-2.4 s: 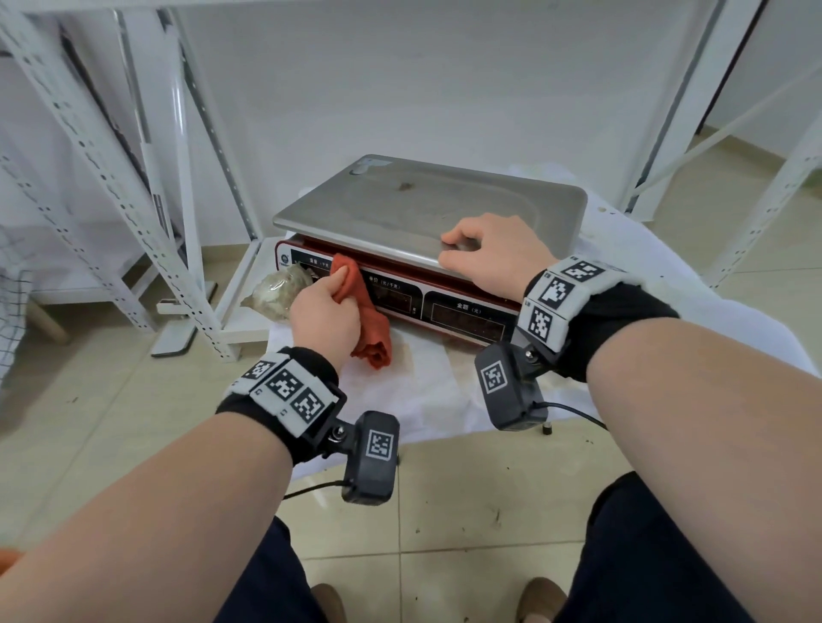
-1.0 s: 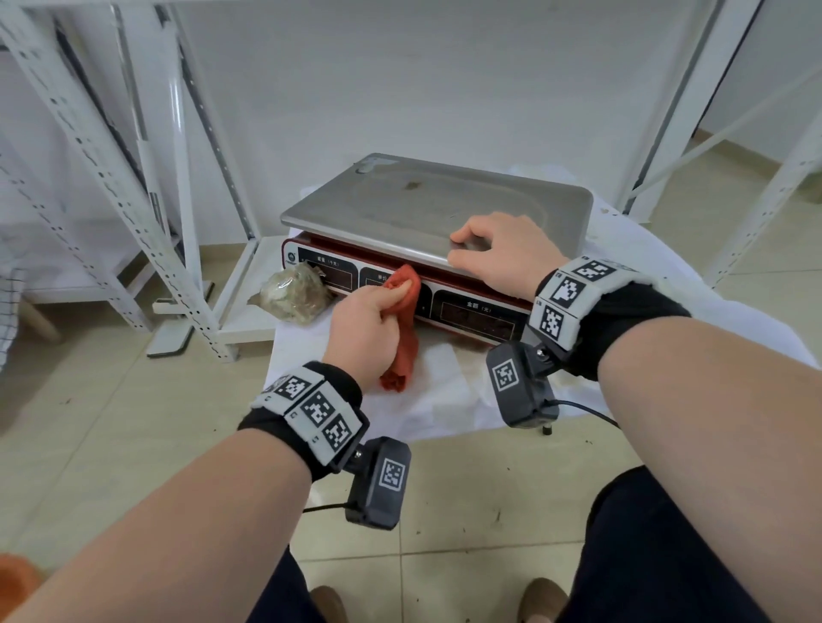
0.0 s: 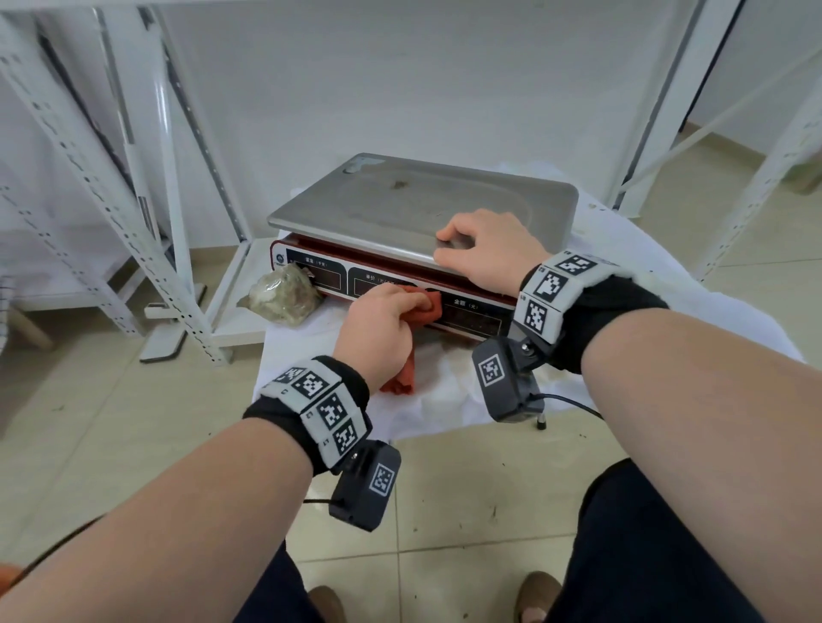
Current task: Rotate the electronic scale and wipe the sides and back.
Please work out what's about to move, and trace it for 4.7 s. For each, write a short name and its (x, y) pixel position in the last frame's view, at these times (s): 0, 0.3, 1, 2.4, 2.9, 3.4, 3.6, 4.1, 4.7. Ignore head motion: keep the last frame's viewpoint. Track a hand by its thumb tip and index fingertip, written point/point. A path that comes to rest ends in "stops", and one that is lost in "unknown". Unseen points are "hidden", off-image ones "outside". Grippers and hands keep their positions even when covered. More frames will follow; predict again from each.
red cleaning cloth: (414, 328) (415, 327) (424, 318) (458, 332) (461, 319) (450, 312) (457, 324) (445, 308) (493, 322)
left hand: (391, 322)/(423, 303) (388, 314)/(415, 287) (405, 325)/(429, 305) (448, 335)/(467, 331) (447, 331)/(468, 316) (427, 321)/(452, 298) (439, 330)/(463, 323) (423, 312)/(451, 304) (478, 316)/(510, 287)
right hand: (433, 250)/(435, 239) (433, 251)/(434, 239) (433, 251)/(435, 240) (477, 250)/(466, 235) (475, 250)/(462, 235) (474, 249)/(462, 236) (475, 250)/(462, 235) (503, 251)/(497, 231) (529, 221)/(509, 199)

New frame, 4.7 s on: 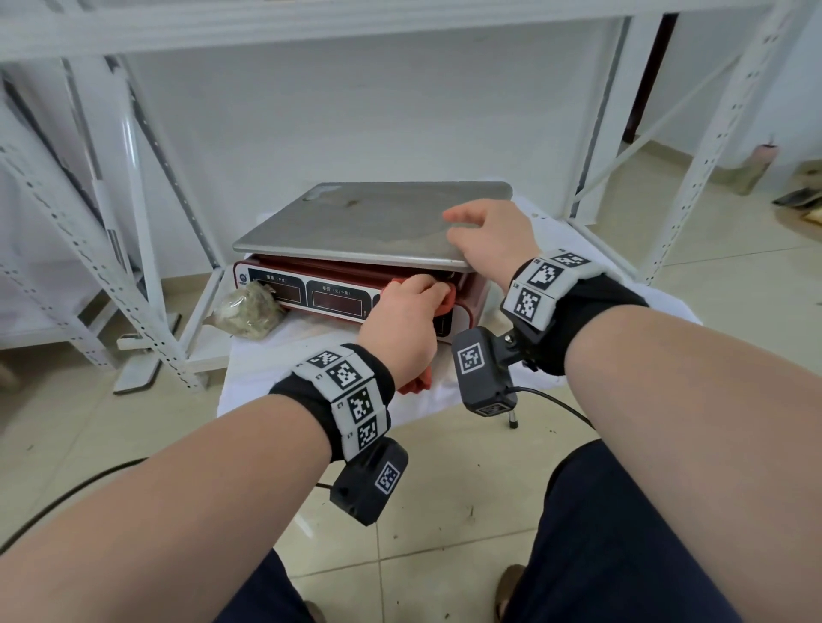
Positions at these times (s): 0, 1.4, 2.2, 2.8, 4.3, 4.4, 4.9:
red electronic scale: (366, 275) (340, 281) (340, 281) (361, 283) (401, 258) (409, 259) (409, 259)
steel weighing pan: (379, 222) (366, 230) (366, 230) (366, 230) (410, 212) stops
red cleaning cloth: (434, 321) (365, 355) (400, 351) (428, 356) (324, 324) (319, 323) (363, 290)
left hand: (419, 316)/(448, 289) (365, 335)/(362, 321) (365, 324)/(358, 303) (334, 312)/(336, 309) (299, 280)/(292, 276) (289, 268)/(287, 264) (350, 303)/(359, 292)
right hand: (456, 230)/(439, 212) (360, 322)/(363, 287) (382, 339)/(374, 336) (422, 343)/(418, 347) (404, 267)/(409, 265) (405, 261)/(411, 259) (424, 265)/(422, 264)

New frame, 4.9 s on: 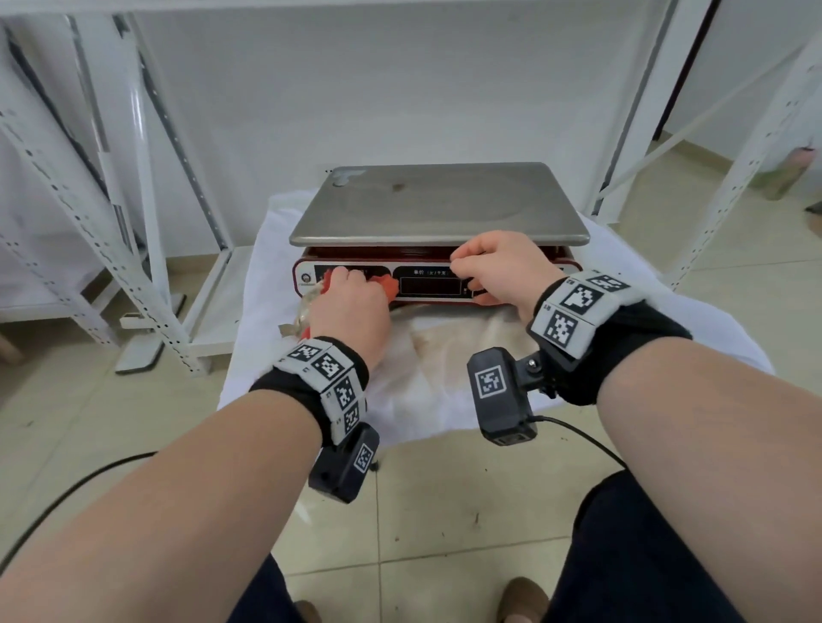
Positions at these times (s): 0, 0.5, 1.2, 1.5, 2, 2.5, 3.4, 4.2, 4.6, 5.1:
red cleaning cloth: (381, 286) (386, 307) (391, 336) (436, 336) (525, 345) (555, 338) (628, 249) (544, 276) (548, 291) (549, 298)
left hand: (367, 301)/(377, 289) (387, 319)/(385, 321) (363, 271)/(354, 267) (406, 272)/(410, 266) (514, 266)/(518, 261) (568, 289)/(576, 279) (481, 257)/(501, 227) (458, 259)/(499, 230) (460, 258)/(500, 230) (453, 261)/(501, 224)
right hand: (452, 264)/(450, 262) (469, 262)/(462, 258) (531, 227)/(514, 220) (553, 240)/(533, 233) (575, 253)/(539, 232) (599, 244)/(587, 223) (606, 249)/(613, 250) (571, 297)/(551, 283) (573, 306)/(557, 305) (528, 281)/(562, 311)

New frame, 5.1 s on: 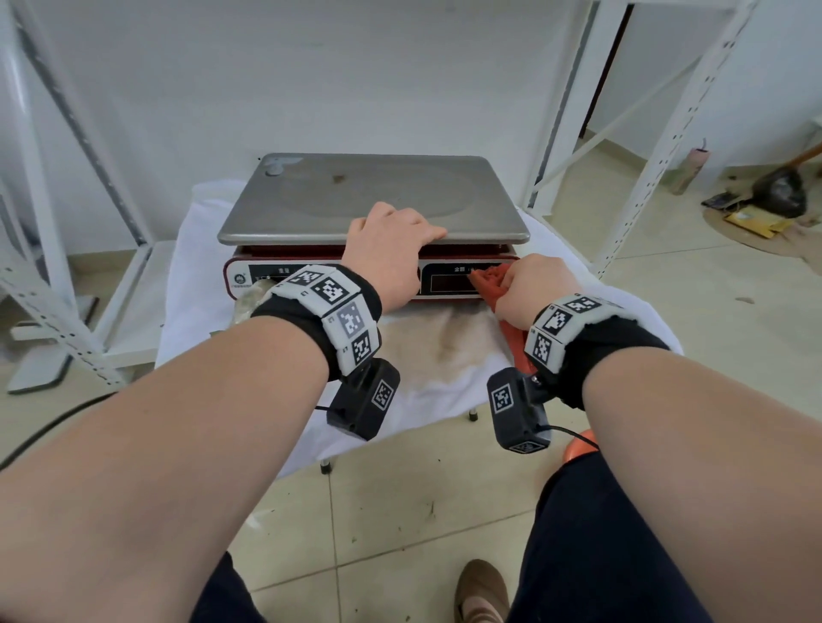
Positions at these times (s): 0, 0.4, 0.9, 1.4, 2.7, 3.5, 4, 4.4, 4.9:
red cleaning cloth: (495, 293) (440, 296) (353, 302) (316, 301) (321, 302) (342, 315) (327, 278) (206, 278) (198, 330)
left hand: (400, 258)/(446, 220) (346, 259)/(397, 216) (285, 275)/(330, 231) (254, 283)/(298, 245) (312, 283)/(324, 255) (311, 315)/(317, 269) (300, 286)/(317, 242) (193, 265)/(211, 263) (181, 328)/(202, 324)
right hand: (474, 276)/(507, 306) (420, 280)/(450, 310) (341, 295)/(351, 306) (317, 308)/(312, 302) (339, 287)/(331, 262) (356, 270)/(365, 266) (346, 276)/(354, 262) (359, 282)/(368, 300) (266, 292)/(275, 306)

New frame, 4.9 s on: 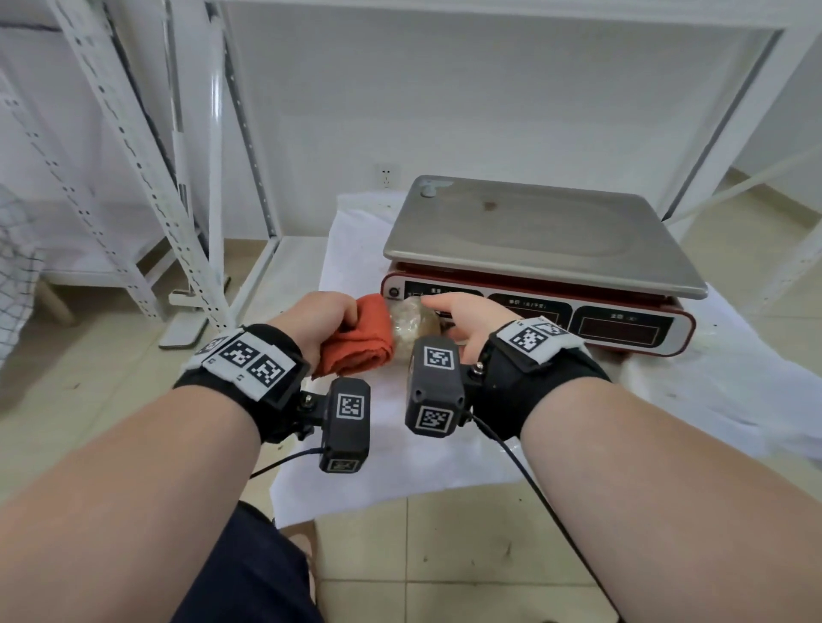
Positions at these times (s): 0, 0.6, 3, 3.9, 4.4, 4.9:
red electronic scale: (537, 292) (537, 292) (481, 320) (517, 326) (473, 283) (473, 283)
steel weighing pan: (537, 233) (537, 233) (488, 231) (513, 236) (507, 229) (507, 229)
red cleaning cloth: (360, 337) (383, 330) hidden (412, 319) (508, 348) (559, 316)
small plastic-wrapped bundle: (411, 324) (475, 342) (666, 341) stops
left hand: (348, 332)/(362, 331) (373, 328)/(387, 323) unknown
right hand: (420, 310)/(424, 323) (462, 320)/(474, 333) (587, 242)/(567, 246) (649, 235)/(644, 242) (497, 311)/(480, 332) (562, 273)/(539, 295)

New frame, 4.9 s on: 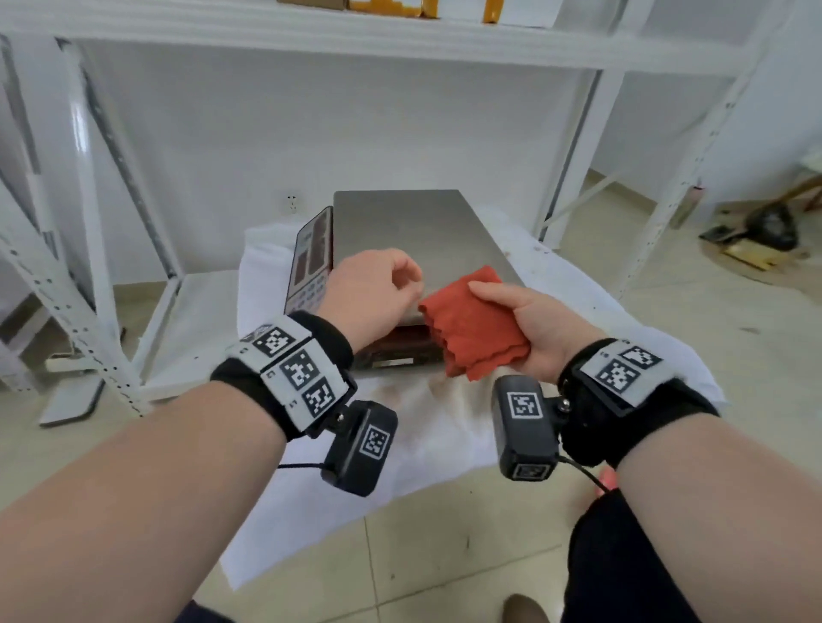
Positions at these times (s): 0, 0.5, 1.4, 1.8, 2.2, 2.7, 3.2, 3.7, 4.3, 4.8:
steel weighing pan: (417, 244) (417, 244) (451, 218) (442, 218) (441, 220) (435, 219) (432, 221) (425, 228) stops
red cleaning cloth: (473, 324) (576, 352) (502, 299) (484, 300) (421, 302) (398, 281) (345, 309) (452, 306) (420, 310) (332, 347)
left hand: (421, 283)/(422, 282) (429, 318)/(417, 291) (392, 236)/(430, 231) (376, 246)/(397, 254) (373, 240)/(436, 242) (365, 234)/(427, 235) (370, 246)/(428, 243) (365, 254)/(431, 256) (366, 261)/(429, 259) (359, 276)/(428, 267)
right hand: (469, 287)/(454, 307) (567, 332)/(585, 331) (508, 313)/(506, 283) (494, 314)/(497, 302) (422, 303)/(421, 315) (395, 278)/(405, 281) (347, 306)/(341, 297) (458, 310)/(437, 296) (423, 325)/(432, 298) (354, 352)/(327, 331)

